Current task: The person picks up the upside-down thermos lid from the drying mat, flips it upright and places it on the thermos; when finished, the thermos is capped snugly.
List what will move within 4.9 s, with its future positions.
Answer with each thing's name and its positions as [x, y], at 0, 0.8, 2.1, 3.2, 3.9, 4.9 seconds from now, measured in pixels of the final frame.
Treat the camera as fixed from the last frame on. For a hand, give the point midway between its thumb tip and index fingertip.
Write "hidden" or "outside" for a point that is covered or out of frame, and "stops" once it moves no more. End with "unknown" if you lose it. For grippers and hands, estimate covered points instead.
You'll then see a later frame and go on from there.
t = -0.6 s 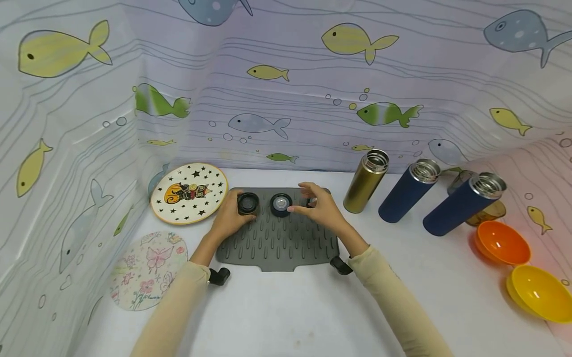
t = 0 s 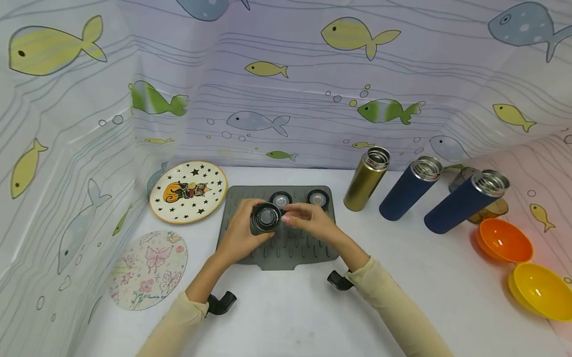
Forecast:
gold thermos lid: [266, 217] [284, 217] [301, 203] [345, 165] [381, 178] [379, 184]
gold thermos: [366, 180] [366, 180] [366, 180] [370, 195] [370, 208] [371, 210]
left hand: [264, 219] [274, 218] [303, 205] [346, 165] [382, 178] [377, 181]
right hand: [279, 214] [286, 220] [320, 199] [363, 180] [362, 195] [363, 198]

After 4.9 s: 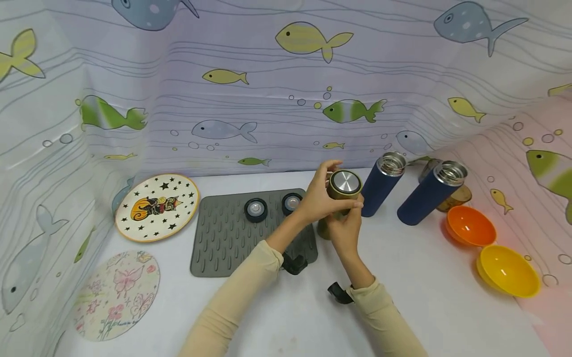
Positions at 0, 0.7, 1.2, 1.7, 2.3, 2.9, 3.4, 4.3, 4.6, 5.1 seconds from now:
gold thermos lid: [344, 184] [345, 184] [345, 184] [343, 186] [343, 187] [338, 188] [338, 191] [340, 191] [333, 193] [338, 152]
gold thermos: [333, 212] [334, 213] [334, 213] [333, 214] [332, 214] [331, 215] [330, 216] [330, 216] [327, 216] [331, 178]
left hand: [344, 181] [345, 181] [345, 181] [343, 183] [341, 183] [339, 186] [338, 189] [338, 189] [337, 195] [276, 199]
right hand: [331, 199] [332, 198] [332, 197] [332, 199] [332, 199] [327, 200] [327, 200] [328, 200] [325, 202] [325, 166]

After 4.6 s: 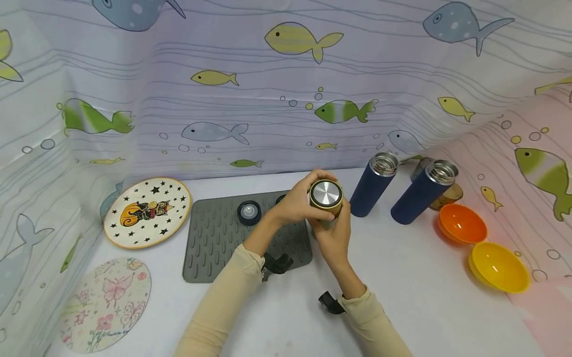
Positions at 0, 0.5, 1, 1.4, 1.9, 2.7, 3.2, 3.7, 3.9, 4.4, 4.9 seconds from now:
gold thermos lid: [325, 195] [331, 153] stops
blue lid with dark top: [248, 212] [248, 212] [246, 213] [246, 216] [256, 243] [271, 239] [270, 247] [269, 247] [275, 238] [295, 195] [318, 187]
gold thermos: [320, 218] [324, 180] [319, 176] stops
blue thermos: [373, 184] [373, 184] [373, 184] [373, 184] [373, 184] [373, 184] [373, 184] [373, 184] [373, 184] [373, 184] [360, 194]
left hand: [331, 196] [269, 201] [244, 212] [247, 217] [260, 242] [257, 241] [269, 246] [281, 246] [283, 237] [306, 193] [326, 183]
right hand: [318, 203] [318, 167] [317, 164] [314, 183] [267, 238] [278, 243] [279, 249] [282, 248] [297, 228] [381, 169] [361, 174]

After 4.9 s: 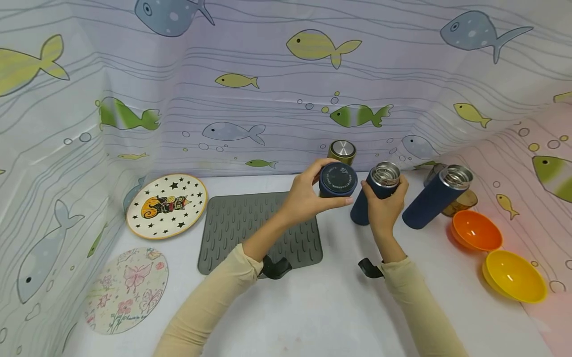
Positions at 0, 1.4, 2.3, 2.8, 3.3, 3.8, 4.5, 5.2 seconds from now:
blue lid with dark top: [338, 179] [358, 192] [357, 194] [355, 195] stops
blue thermos: [373, 195] [345, 221] stops
left hand: [341, 182] [357, 195] [356, 192] [355, 191] [354, 195] stops
right hand: [374, 176] [343, 205] [343, 204] [342, 204] stops

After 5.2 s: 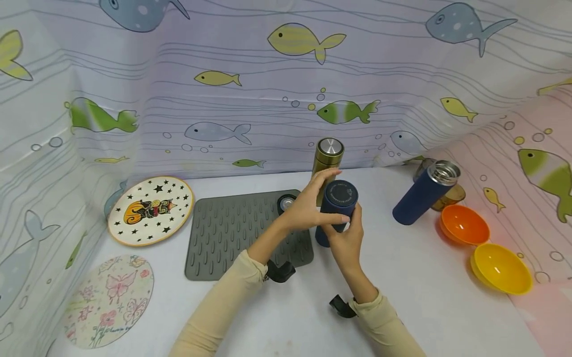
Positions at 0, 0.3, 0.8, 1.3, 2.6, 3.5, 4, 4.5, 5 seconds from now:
blue lid with dark top: [341, 196] [342, 196] [341, 196] [338, 202] [376, 154] stops
blue lid with steel top: [286, 204] [286, 204] [286, 204] [286, 204] [287, 206] [284, 235] [287, 240] [291, 235] [295, 240]
blue thermos: [333, 222] [333, 221] [335, 220] [331, 222] [360, 181] stops
left hand: [338, 195] [340, 195] [341, 197] [342, 205] [277, 207] [283, 237] [281, 240] [282, 238] [300, 242]
right hand: [328, 206] [329, 207] [329, 207] [326, 211] [360, 166] [291, 233] [290, 242] [293, 241] [300, 245]

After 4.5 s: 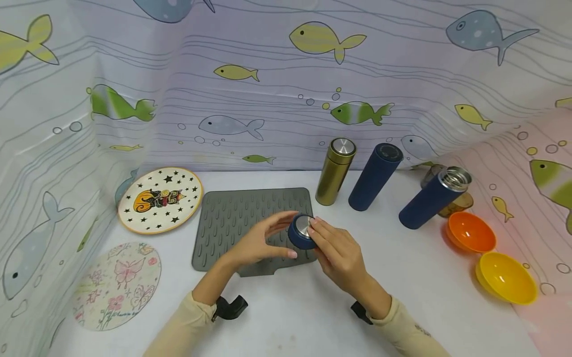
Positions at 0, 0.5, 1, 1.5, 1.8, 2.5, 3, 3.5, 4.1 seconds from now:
blue lid with steel top: [303, 231] [308, 236] [338, 191] [364, 179] [371, 174] [367, 182] [364, 194] stops
blue thermos: [433, 198] [433, 198] [433, 198] [432, 199] [416, 200] [350, 223] stops
left hand: [292, 233] [311, 239] [339, 195] [364, 182] [370, 176] [367, 184] [364, 195] [362, 193] [364, 198]
right hand: [305, 237] [312, 242] [393, 198] [444, 182] [422, 186] [350, 205] [346, 210] stops

